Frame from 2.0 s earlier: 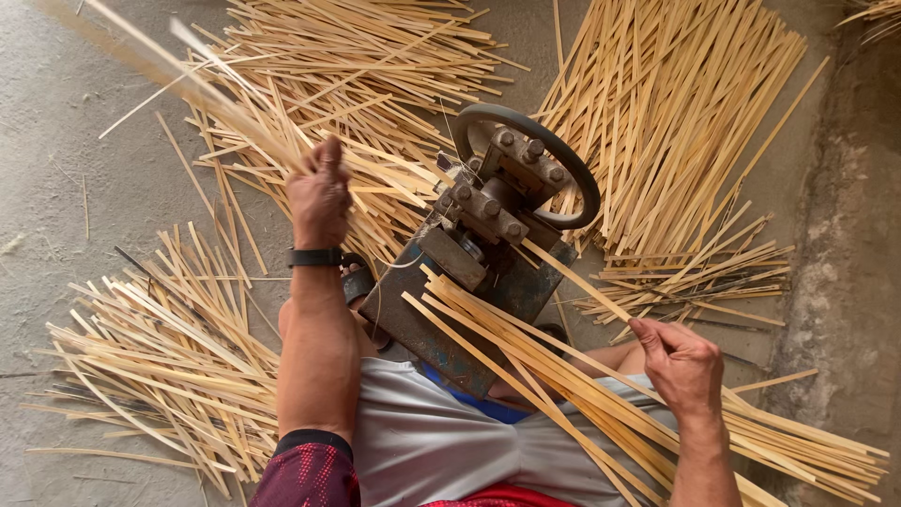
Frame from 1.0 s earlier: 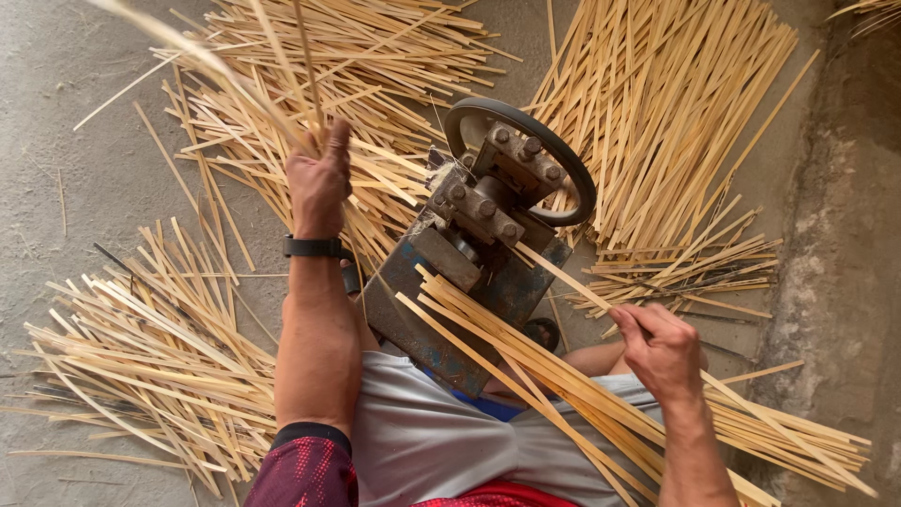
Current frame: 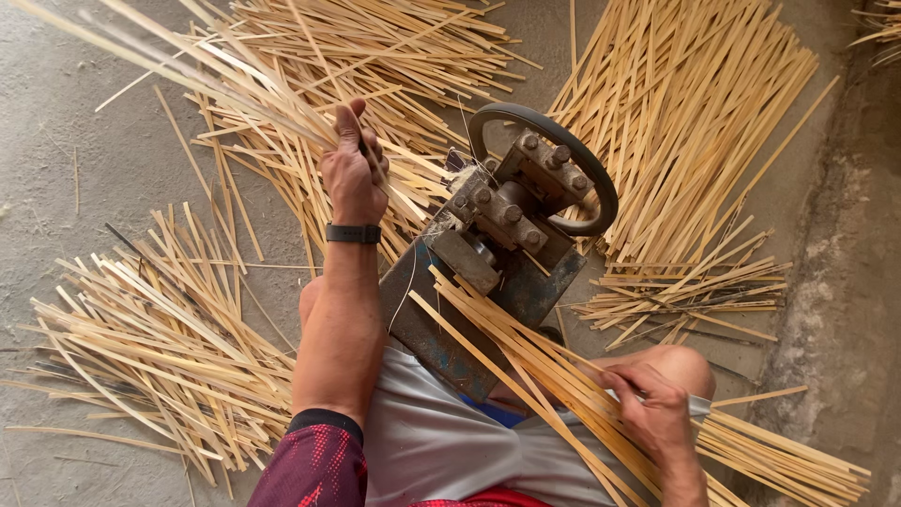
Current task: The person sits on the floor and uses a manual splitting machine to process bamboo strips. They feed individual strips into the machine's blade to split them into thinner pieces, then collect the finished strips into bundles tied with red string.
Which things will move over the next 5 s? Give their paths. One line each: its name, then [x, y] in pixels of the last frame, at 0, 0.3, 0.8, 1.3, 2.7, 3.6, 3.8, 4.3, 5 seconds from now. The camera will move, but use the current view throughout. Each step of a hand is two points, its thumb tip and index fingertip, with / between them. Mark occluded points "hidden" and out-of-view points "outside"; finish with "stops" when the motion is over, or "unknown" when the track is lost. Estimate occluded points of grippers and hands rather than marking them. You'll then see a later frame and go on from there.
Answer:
bunch of split bamboo strips: [268, 99] [258, 108] [347, 104] [291, 91] [344, 96] [614, 221] [366, 75] [375, 102] [250, 100]
bamboo strip: hidden [647, 345] [586, 290] hidden hidden hidden hidden hidden hidden
bamboo strip: hidden hidden hidden hidden hidden [685, 353] [685, 351] [566, 271] hidden
left hand: [338, 111]/[365, 107] [314, 117]/[334, 129] [409, 136]/[417, 140] [360, 113]/[375, 102] [407, 126]/[413, 116] [507, 216]/[531, 208] [380, 114]/[403, 119] [430, 139]/[437, 142] [337, 111]/[359, 125]
right hand: [611, 377]/[608, 372] [670, 361]/[674, 355] [615, 314]/[619, 306] [593, 376]/[591, 370] [599, 338]/[602, 329] [665, 338]/[670, 327] [653, 325]/[660, 320] [589, 293]/[597, 290] [666, 354]/[670, 343]

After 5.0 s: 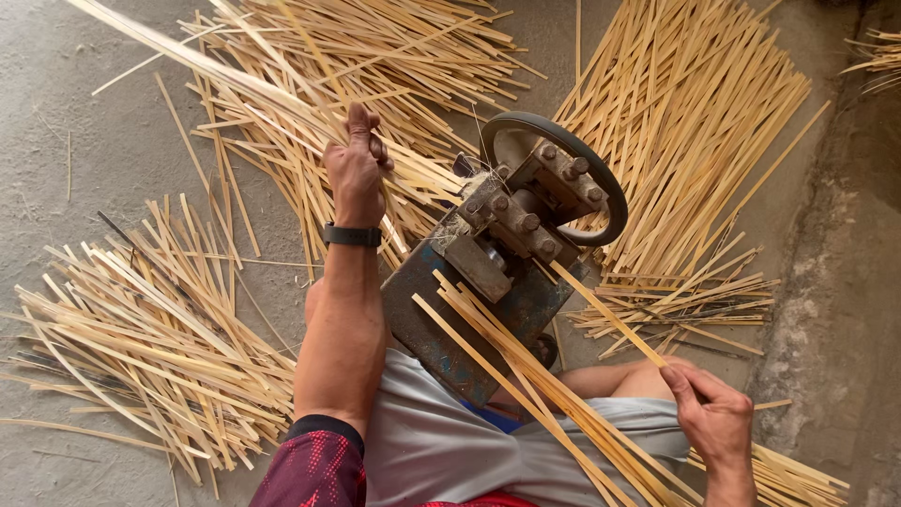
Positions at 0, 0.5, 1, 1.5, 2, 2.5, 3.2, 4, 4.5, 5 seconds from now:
bunch of split bamboo strips: [268, 92] [377, 90] [353, 86] [345, 82] [378, 93] [345, 88] [606, 223] hidden hidden hidden
bamboo strip: [648, 351] [584, 295] hidden hidden hidden hidden hidden hidden hidden hidden
bamboo strip: hidden hidden hidden [627, 378] [600, 306] [445, 160] hidden hidden hidden hidden
bamboo strip: hidden hidden hidden hidden hidden hidden [610, 295] [652, 354] [442, 163] [334, 76]
left hand: [357, 110]/[377, 124] [445, 142]/[441, 132] [407, 117]/[425, 132] [403, 117]/[418, 130] [446, 142]/[446, 146] [410, 117]/[417, 105] [517, 356]/[533, 344] [223, 288]/[199, 280] [440, 128]/[449, 133] [356, 106]/[380, 103]
right hand: [667, 372]/[671, 361] [616, 327]/[621, 321] [585, 386]/[582, 385] [631, 381]/[631, 372] [618, 322]/[621, 315] [603, 330]/[605, 326] [642, 270]/[613, 269] [659, 361]/[661, 351] [576, 367]/[576, 353] [662, 377]/[671, 369]

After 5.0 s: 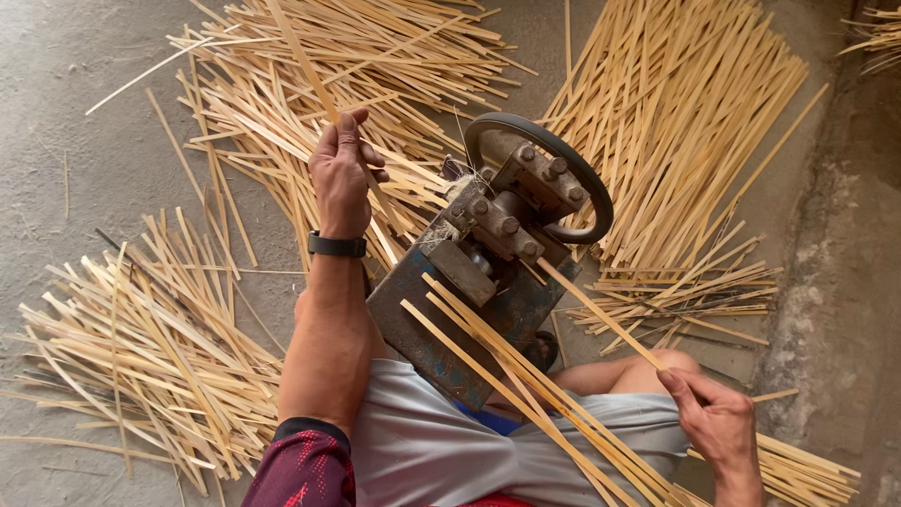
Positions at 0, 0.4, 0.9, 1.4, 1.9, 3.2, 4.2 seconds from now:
bunch of split bamboo strips: hidden hidden [345, 98] [664, 258] [374, 100] [350, 80] [320, 99]
bamboo strip: [321, 92] [373, 96] hidden hidden hidden hidden hidden
bamboo strip: [648, 355] [586, 304] [428, 166] hidden hidden hidden hidden
bamboo strip: hidden hidden hidden hidden hidden [615, 392] [591, 316]
left hand: [345, 120]/[369, 116] [411, 138]/[411, 137] [391, 122]/[408, 122] [603, 323]/[620, 312] [417, 152]/[450, 142] [416, 149]/[413, 172] [372, 125]/[383, 131]
right hand: [666, 377]/[675, 368] [607, 328]/[613, 320] [585, 347]/[589, 340] [652, 320]/[645, 277] [752, 388]/[741, 392] [621, 394]/[624, 396] [617, 342]/[622, 332]

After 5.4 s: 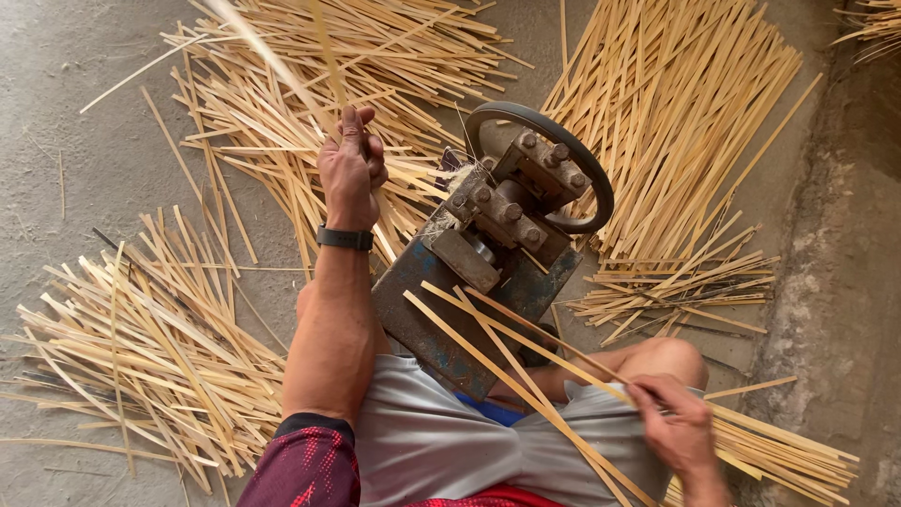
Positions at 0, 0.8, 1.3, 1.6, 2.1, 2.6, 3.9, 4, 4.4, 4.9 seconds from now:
bunch of split bamboo strips: [313, 99] [372, 96] [275, 99] [311, 98] [373, 99] [272, 92] [343, 99] [328, 94] [264, 104] [286, 98]
bamboo strip: [619, 379] [554, 266] hidden hidden hidden hidden hidden hidden hidden hidden
bamboo strip: hidden [580, 374] [637, 363] [659, 353] [464, 191] hidden hidden hidden hidden hidden
bamboo strip: hidden hidden [545, 403] [545, 403] [545, 403] [607, 391] [422, 153] [406, 140] hidden hidden
bamboo strip: hidden hidden [530, 394] [530, 394] [530, 394] [530, 394] [572, 380] [580, 389] [644, 352] [538, 269]
left hand: [347, 113]/[373, 114] [419, 128]/[437, 139] [325, 109]/[353, 112] [361, 112]/[378, 121] [419, 128]/[436, 136] [325, 107]/[357, 109] [388, 114]/[399, 110] [372, 109]/[384, 102] [300, 103]/[327, 99] [356, 116]/[363, 118]
right hand: [633, 387]/[633, 380] [620, 337]/[627, 329] [669, 385]/[671, 374] [681, 373]/[689, 360] [616, 354]/[619, 342] [595, 387]/[597, 386] [574, 381]/[577, 361] [582, 392]/[581, 384] [672, 373]/[680, 360] [605, 318]/[612, 298]

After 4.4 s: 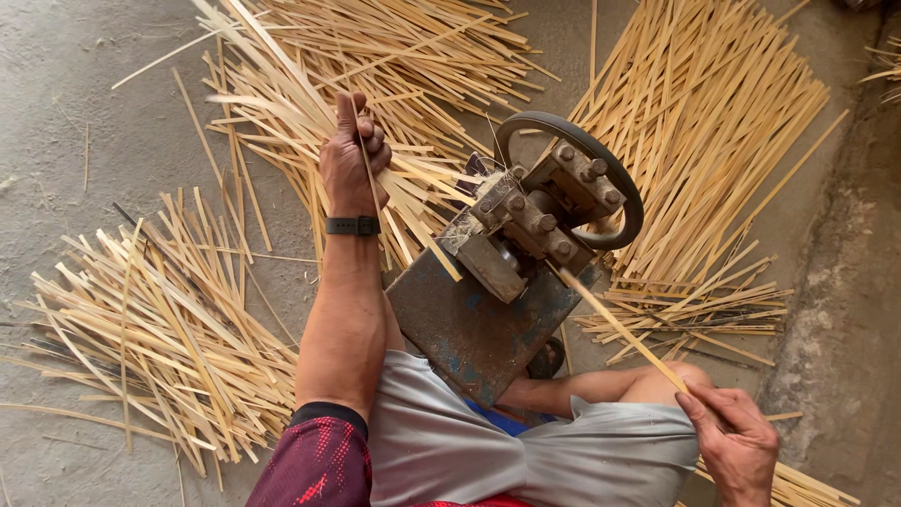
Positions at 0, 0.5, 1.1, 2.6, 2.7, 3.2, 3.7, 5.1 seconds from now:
bunch of split bamboo strips: [303, 99] [325, 94] [308, 80] hidden hidden hidden hidden hidden
loose bunch of bamboo strips: [795, 489] [795, 489] [795, 489] [795, 489] [795, 489] [676, 418] [741, 471] [565, 501]
bamboo strip: [669, 375] [574, 285] hidden hidden hidden hidden hidden hidden
left hand: [338, 99]/[363, 98] [391, 117]/[397, 118] [346, 93]/[374, 102] [713, 436]/[732, 428] [769, 460]/[785, 454] [756, 466]/[762, 461] [787, 451]/[776, 402] [617, 318]/[606, 337]
right hand: [684, 396]/[692, 383] [621, 336]/[630, 317] [571, 397]/[574, 382] [655, 392]/[665, 411] [642, 382]/[649, 415] [638, 359]/[629, 427] [683, 445]/[683, 446] outside

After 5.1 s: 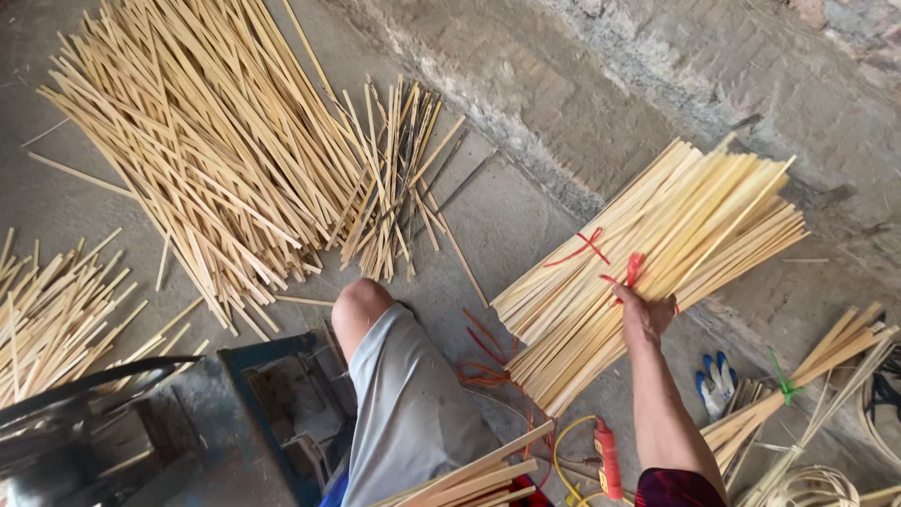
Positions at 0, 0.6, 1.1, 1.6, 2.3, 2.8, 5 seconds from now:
loose bunch of bamboo strips: [458, 482] outside outside outside outside outside outside
thick bundle of bamboo strips: [648, 282] [278, 430] [328, 467] [338, 451] [338, 451] [338, 448] [330, 470]
red string: [631, 272] [414, 430] [333, 462] [335, 447] [335, 447] [335, 447] hidden
left hand: [248, 453]/[265, 465] outside outside outside outside [277, 453]/[276, 456] [280, 499]/[254, 483]
right hand: [617, 280]/[648, 271] [444, 419]/[380, 341] [356, 461]/[319, 423] outside/[301, 461] [484, 480]/[451, 465] [430, 489]/[430, 460] unknown

